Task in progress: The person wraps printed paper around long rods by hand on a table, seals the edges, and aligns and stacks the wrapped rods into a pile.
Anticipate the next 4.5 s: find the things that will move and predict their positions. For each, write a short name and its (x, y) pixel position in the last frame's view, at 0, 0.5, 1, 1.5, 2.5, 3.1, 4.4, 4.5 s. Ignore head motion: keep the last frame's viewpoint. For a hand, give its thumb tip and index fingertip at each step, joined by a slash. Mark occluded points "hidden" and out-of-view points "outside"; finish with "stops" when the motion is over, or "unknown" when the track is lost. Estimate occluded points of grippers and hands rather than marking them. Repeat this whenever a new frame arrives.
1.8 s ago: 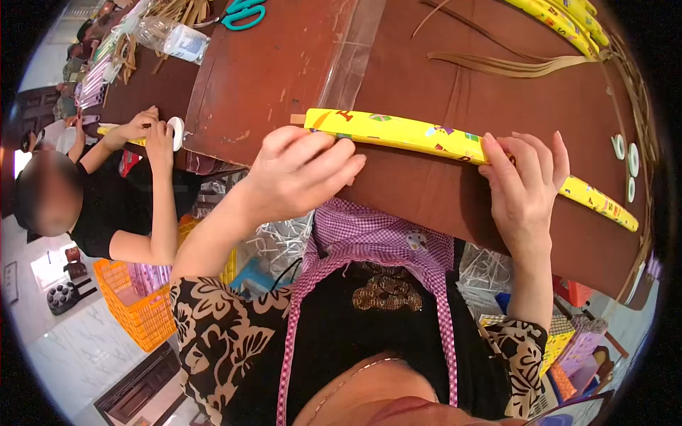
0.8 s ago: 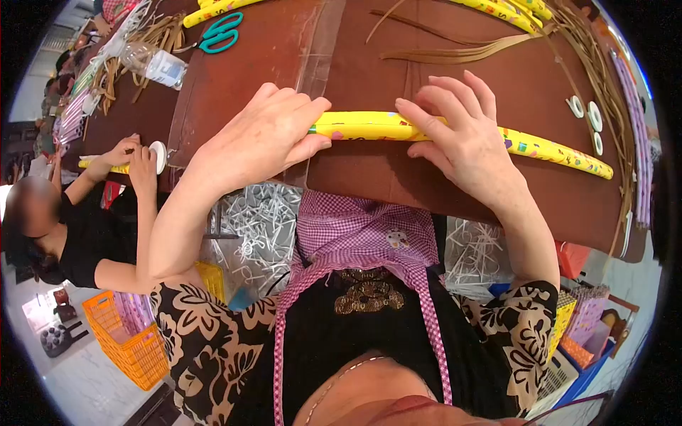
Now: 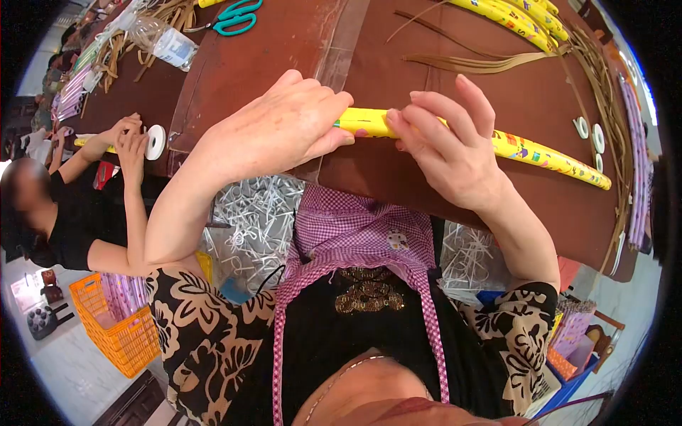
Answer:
yellow paper-wrapped rod: (458, 134) (462, 130) (483, 102) (451, 105) (422, 102) (419, 93) (413, 94) (412, 91)
left hand: (346, 140)/(337, 117) (336, 130)/(337, 108) (298, 51)/(233, 0) (276, 35)/(279, 24) (214, 39)/(242, 25) (196, 40)/(235, 23) (311, 55)/(306, 35) (309, 57)/(303, 32)
right hand: (408, 144)/(392, 119) (464, 146)/(462, 96) (487, 127)/(486, 85) (451, 125)/(443, 78) (425, 128)/(415, 81) (420, 122)/(409, 79) (408, 121)/(400, 82) (407, 118)/(400, 81)

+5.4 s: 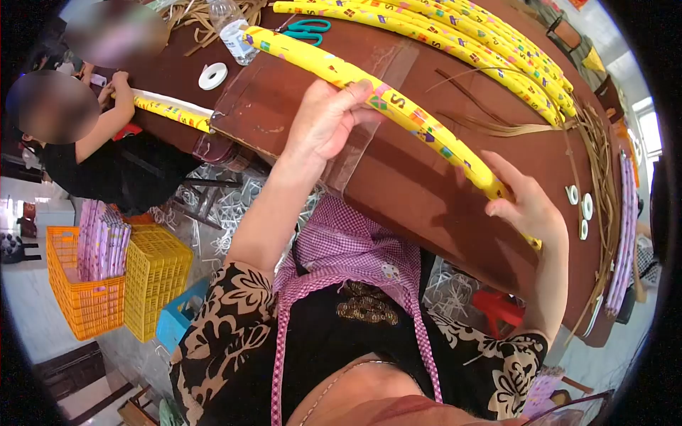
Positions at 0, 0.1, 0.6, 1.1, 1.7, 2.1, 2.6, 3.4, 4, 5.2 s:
yellow paper-wrapped rod: (410, 114) (411, 115) (416, 119) (440, 134) (451, 155) (462, 159) (451, 148) (465, 161) (471, 166) (461, 166)
left hand: (366, 81)/(374, 80) (365, 79)/(375, 79) (362, 81)/(378, 75) (353, 95)/(347, 67) (360, 106)/(363, 94) (359, 106)/(367, 93) (353, 104)/(367, 90) stops
right hand: (482, 215)/(484, 154) (484, 220)/(488, 168) (489, 211)/(488, 174) (525, 223)/(511, 199) (522, 218)/(518, 199) (516, 212)/(519, 176) (391, 142)/(379, 87) (462, 187)/(480, 136) (542, 254)/(550, 224) (496, 216)/(500, 203)

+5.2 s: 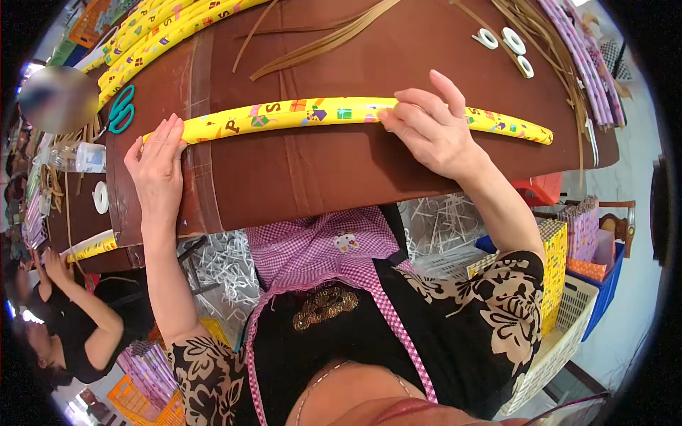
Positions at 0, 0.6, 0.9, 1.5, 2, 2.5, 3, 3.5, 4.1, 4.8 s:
yellow paper-wrapped rod: (309, 112) (296, 114) (297, 109) (282, 114) (294, 112) (309, 109) (295, 113) (289, 113) (295, 112) (310, 110)
left hand: (179, 142)/(180, 121) (162, 159)/(151, 136) (111, 168)/(103, 161) (138, 138)/(127, 124) (203, 154)/(174, 119) (142, 173)/(110, 162) (142, 134)/(127, 126) (162, 148)/(152, 130) (161, 155)/(146, 140) (154, 165)/(132, 147)
right hand: (395, 129)/(385, 115) (391, 120)/(371, 95) (390, 117)/(374, 92) stops

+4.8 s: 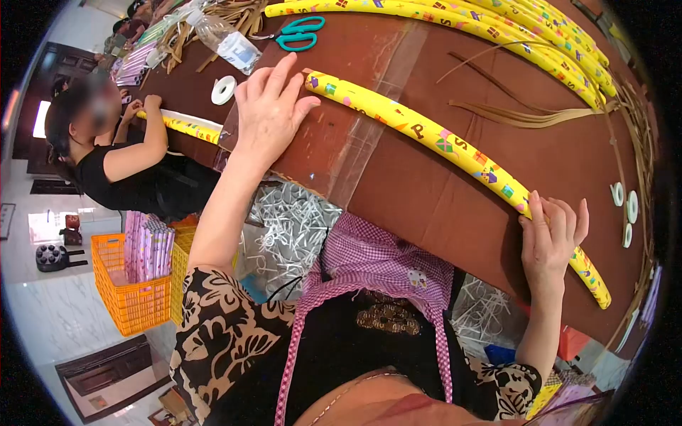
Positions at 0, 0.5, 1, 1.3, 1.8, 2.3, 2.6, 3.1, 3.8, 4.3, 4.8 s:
yellow paper-wrapped rod: (480, 166) (480, 167) (473, 159) (479, 156) (477, 154) (473, 148) (458, 131) (469, 144) (443, 130) (458, 132) (481, 158)
left hand: (315, 105)/(306, 76) (386, 155)/(396, 120) (263, 83)/(252, 67) (256, 95)/(251, 77) (247, 100)/(236, 78) (233, 63)/(228, 27) (287, 32)/(284, 9) (300, 75)/(313, 31) (167, 31)/outside outside (303, 52)/(309, 82)

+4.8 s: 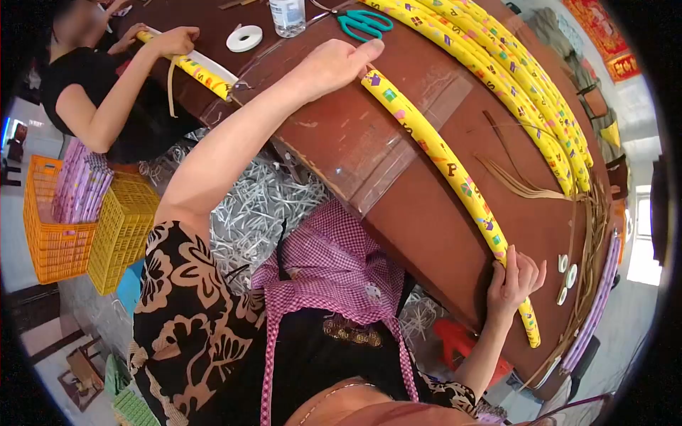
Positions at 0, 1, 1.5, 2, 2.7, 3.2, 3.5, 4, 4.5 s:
yellow paper-wrapped rod: (476, 206) (471, 206) (482, 207) (480, 205) (483, 216) stops
left hand: (381, 48)/(358, 74) (354, 55)/(346, 57) (370, 72)/(351, 79) (395, 119)/(405, 109) (404, 131)/(423, 114) (427, 163)/(454, 136) (418, 145)/(436, 121) (444, 183)/(467, 175) (426, 151)/(450, 133)

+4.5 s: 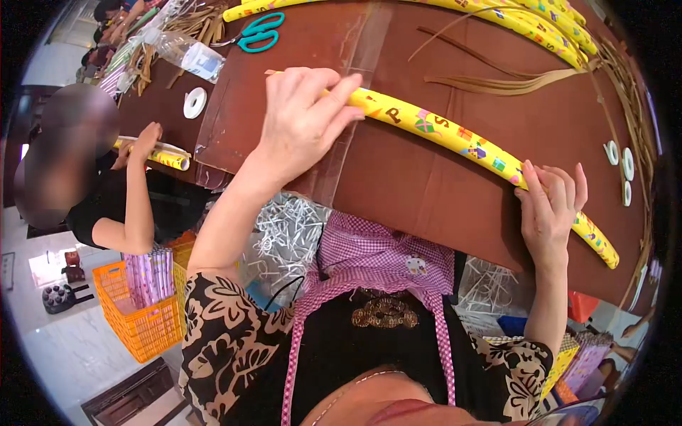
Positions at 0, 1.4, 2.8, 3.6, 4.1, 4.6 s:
yellow paper-wrapped rod: (466, 141) (446, 133) (525, 179) (531, 181) stops
left hand: (354, 113)/(357, 82) (279, 72)/(273, 80) (456, 150)/(490, 129) stops
right hand: (527, 188)/(527, 162) (529, 186)/(528, 160) (553, 250)/(584, 222) (582, 245)/(596, 237) (581, 241)/(596, 236) (586, 243)/(598, 238)

